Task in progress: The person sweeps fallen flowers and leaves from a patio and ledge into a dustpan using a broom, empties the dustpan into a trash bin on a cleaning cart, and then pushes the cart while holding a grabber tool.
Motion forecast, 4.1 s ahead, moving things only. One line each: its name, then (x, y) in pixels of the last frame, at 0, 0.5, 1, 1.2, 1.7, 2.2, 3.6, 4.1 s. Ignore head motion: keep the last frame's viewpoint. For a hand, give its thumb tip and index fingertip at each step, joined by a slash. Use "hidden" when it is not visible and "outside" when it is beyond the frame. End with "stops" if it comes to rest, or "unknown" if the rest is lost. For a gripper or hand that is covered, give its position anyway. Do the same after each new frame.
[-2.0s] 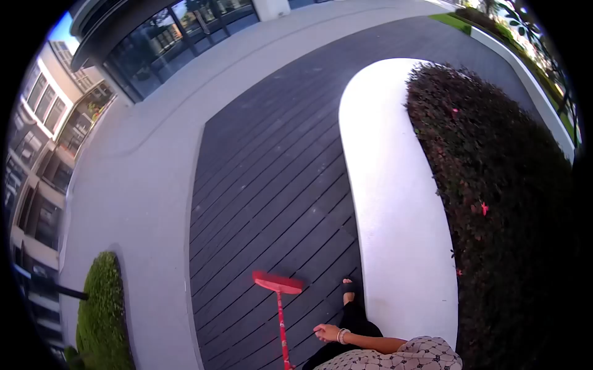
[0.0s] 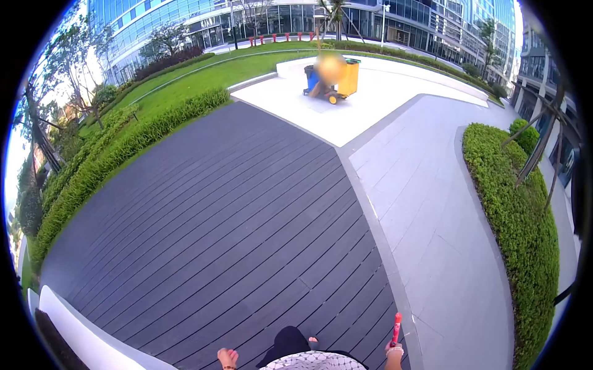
red broom: (396, 333) (369, 231) (387, 170) (381, 156) (387, 139) (388, 107) (343, 64) (340, 64)
yellow and black cleaning cart: (337, 80) (337, 80) (337, 80) (337, 80) (337, 80) (337, 80) (350, 55) (344, 57)
left hand: (224, 347)/(227, 347) (227, 218)/(228, 219) (319, 149)/(317, 152) (320, 132)/(322, 138) (345, 101)/(345, 105) (346, 100)/(345, 102) (355, 61)/(354, 60) (354, 63)/(353, 62)
right hand: (398, 341)/(396, 340) (366, 226)/(366, 226) (377, 161)/(377, 163) (376, 147)/(375, 149) (385, 134)/(385, 135) (387, 97)/(387, 97) (359, 60)/(358, 60) (357, 60)/(357, 61)

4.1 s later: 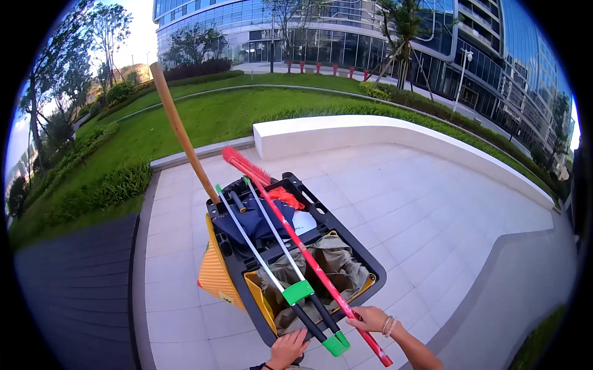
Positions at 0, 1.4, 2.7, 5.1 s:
red broom: (296, 240) (347, 267) stops
yellow and black cleaning cart: (287, 254) (298, 237) (334, 243) (317, 241)
left hand: (309, 341)/(306, 330) (219, 262)/(222, 251) (231, 192)/(238, 189) (205, 193)/(210, 199)
right hand: (351, 319)/(353, 315) (256, 293)/(270, 288) (224, 216)/(234, 218) (225, 221)/(225, 225)

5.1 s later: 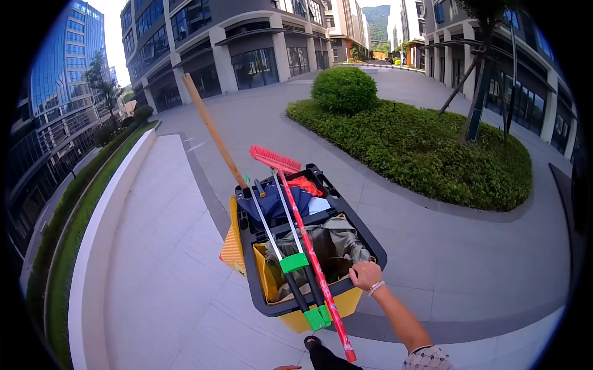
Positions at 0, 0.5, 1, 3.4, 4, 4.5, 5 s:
yellow and black cleaning cart: (298, 239) (314, 246) (322, 244) (303, 211) (297, 190) (292, 183) (289, 170)
left hand: outside/(303, 364) (312, 356)/(303, 349) (318, 344)/(310, 337) (321, 261)/(323, 253) (272, 220)/(268, 216) (265, 210)/(263, 208) (261, 191)/(262, 192)
right hand: (351, 269)/(355, 271) (358, 275)/(362, 278) (364, 274)/(368, 276) (323, 231)/(326, 233) (310, 220)/(313, 213) (298, 212)/(302, 207) (290, 190)/(294, 186)

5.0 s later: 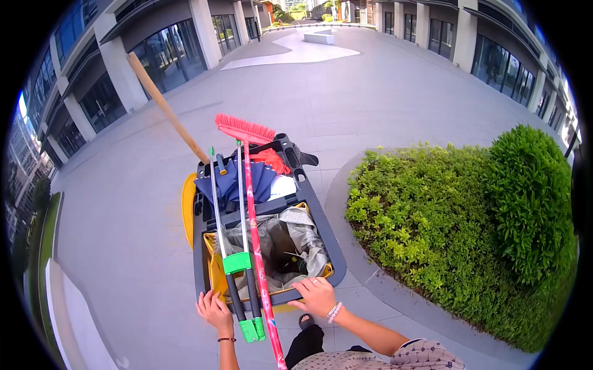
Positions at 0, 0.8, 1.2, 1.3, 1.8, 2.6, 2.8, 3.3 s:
yellow and black cleaning cart: (259, 227) (249, 180) (248, 155) (247, 155) (251, 136) (260, 112) (261, 112) (268, 107)
green and black grabber tool: (234, 247) (226, 195) (216, 155) (214, 139) (252, 119) (332, 144) (336, 157) (339, 138)
left hand: (217, 299)/(218, 294) (211, 227)/(211, 229) (215, 190)/(214, 192) (213, 186)/(211, 188) (210, 151)/(208, 154) (264, 108)/(261, 106) stops
right hand: (291, 301)/(296, 285) (212, 221)/(219, 208) (207, 165)/(214, 162) (208, 147)/(210, 149) (254, 123)/(246, 127) (318, 151)/(324, 155) (328, 159)/(337, 161) (333, 138)/(340, 141)

